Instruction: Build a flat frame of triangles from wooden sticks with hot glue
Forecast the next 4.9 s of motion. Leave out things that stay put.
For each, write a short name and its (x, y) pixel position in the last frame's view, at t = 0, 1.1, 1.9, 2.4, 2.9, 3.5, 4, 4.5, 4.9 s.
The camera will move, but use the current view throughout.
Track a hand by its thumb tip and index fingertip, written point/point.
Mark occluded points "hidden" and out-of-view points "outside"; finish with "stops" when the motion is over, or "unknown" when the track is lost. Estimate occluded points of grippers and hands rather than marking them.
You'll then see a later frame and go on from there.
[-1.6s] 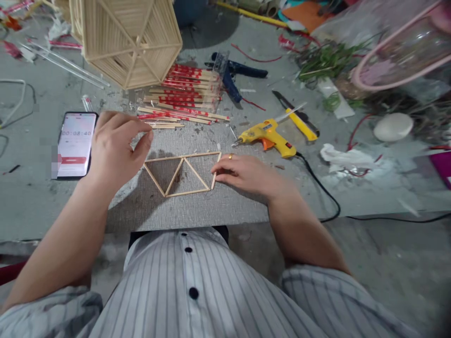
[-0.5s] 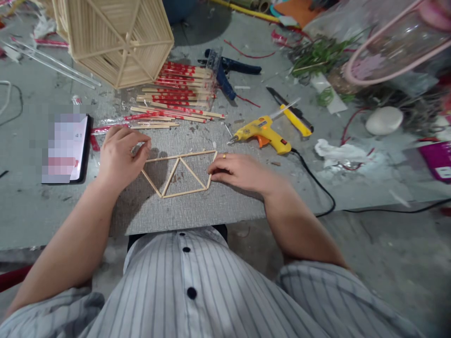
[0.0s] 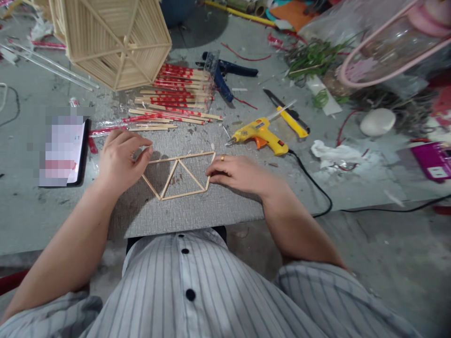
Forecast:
yellow hot glue gun: (259, 132) (259, 132) (259, 132) (255, 128) (308, 99) (323, 123) (273, 180) (261, 181) (292, 167)
short wooden stick: (210, 172) (215, 176) (228, 176) (228, 176) (228, 176) (228, 167) (195, 151) (200, 155) (191, 150)
left hand: (150, 148)/(153, 149) (159, 153)/(159, 153) (157, 153)/(158, 151) (156, 152)/(157, 150) (222, 175)/(210, 179) (219, 171)/(213, 177) (192, 150)/(188, 160) (198, 154)/(193, 165) (190, 152)/(199, 127)
right hand: (209, 178)/(206, 179) (214, 179)/(213, 181) (251, 158)/(248, 155) (262, 135)/(261, 135) (300, 110)/(301, 112) (297, 143)/(294, 130) (260, 196)/(263, 192) (253, 198)/(249, 194) (290, 182)/(271, 180)

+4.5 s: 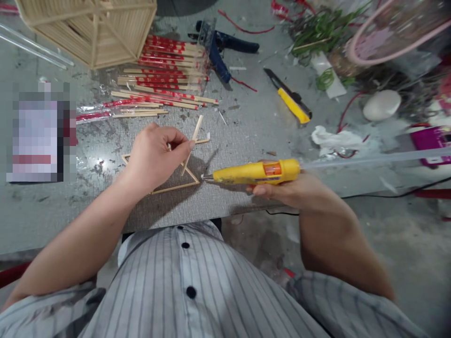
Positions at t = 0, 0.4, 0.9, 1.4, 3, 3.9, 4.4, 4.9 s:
yellow hot glue gun: (258, 173) (296, 156) (289, 152) (288, 153) (387, 124) (273, 163) (245, 173) (246, 172)
short wooden stick: (192, 145) (182, 139) (193, 145) (192, 145) (226, 180) (178, 139) stops
left hand: (189, 143)/(184, 156) (180, 141)/(190, 112) (204, 155)/(210, 147) (203, 155)/(209, 150) (218, 199)/(214, 202) (187, 143)/(186, 128) (182, 135)/(179, 146) (185, 138)/(178, 152)
right hand: (249, 190)/(245, 185) (291, 172)/(269, 171) (283, 164)/(262, 163) (279, 168)/(261, 165) (391, 146)/(328, 143) unknown

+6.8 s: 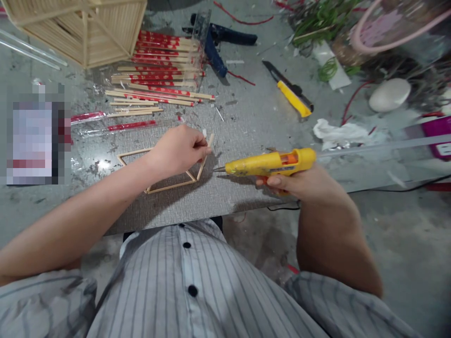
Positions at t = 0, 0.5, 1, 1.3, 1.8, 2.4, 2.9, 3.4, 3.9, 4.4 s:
yellow hot glue gun: hidden hidden (274, 137) (265, 127) (254, 128) (251, 129) stops
left hand: (203, 150)/(198, 162) (205, 147)/(201, 153) (202, 152)/(196, 157) (197, 153)/(194, 156) (200, 153)/(192, 153) (196, 153)/(190, 153) stops

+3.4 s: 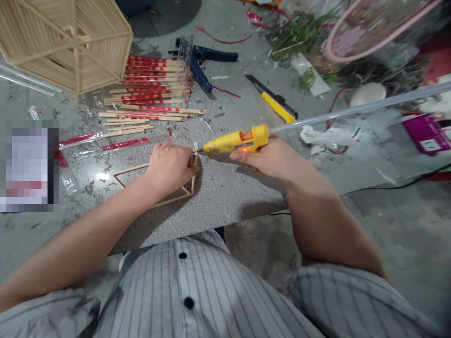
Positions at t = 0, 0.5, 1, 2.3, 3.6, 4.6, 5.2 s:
yellow hot glue gun: (237, 142) (238, 142) (239, 143) (241, 145) (245, 148) hidden (239, 146)
left hand: (190, 166)/(183, 167) (190, 166)/(183, 168) (190, 166)/(183, 167) (191, 167)/(184, 168) (111, 165)/(113, 177) (119, 169)/(116, 178) (118, 168)/(116, 177)
right hand: (222, 156)/(230, 155) (224, 156)/(225, 152) (224, 157)/(226, 153) (226, 158)/(242, 162) (228, 159)/(252, 169) unknown

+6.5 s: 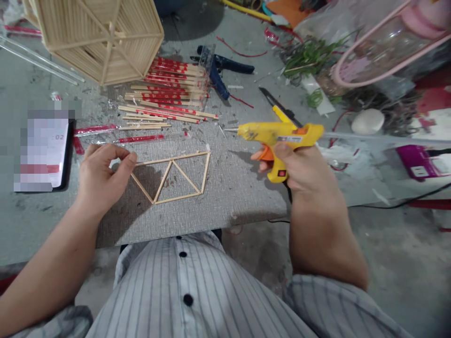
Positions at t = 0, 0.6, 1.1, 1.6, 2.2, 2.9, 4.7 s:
yellow hot glue gun: (278, 138) (224, 111) (226, 110) (262, 99) (250, 96) (242, 115) (214, 118)
bunch of loose sticks with red wrappers: (166, 114) (166, 114) (162, 113) (170, 100) (169, 101) (160, 108) (160, 108)
right hand: (270, 142)/(262, 150) (218, 104)/(214, 125) (221, 106)/(217, 119) (267, 100)/(252, 107) (251, 106)/(238, 112) (242, 122)/(231, 123) (209, 128)/(213, 125)

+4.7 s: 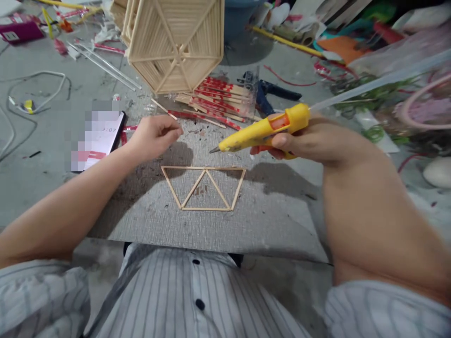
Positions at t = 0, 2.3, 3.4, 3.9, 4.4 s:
yellow hot glue gun: (268, 131) (298, 132) (275, 140) (277, 138) (289, 139)
short wooden stick: (164, 109) (164, 109) (164, 109) (171, 104) (177, 109)
left hand: (178, 131)/(181, 138) (163, 136)/(168, 137) (162, 118)/(168, 113) (169, 98)/(165, 109) (168, 109)/(164, 113)
right hand: (262, 140)/(262, 138) (297, 139)/(289, 139) (267, 140)/(270, 142) (268, 138)/(269, 141) (287, 134)/(284, 141)

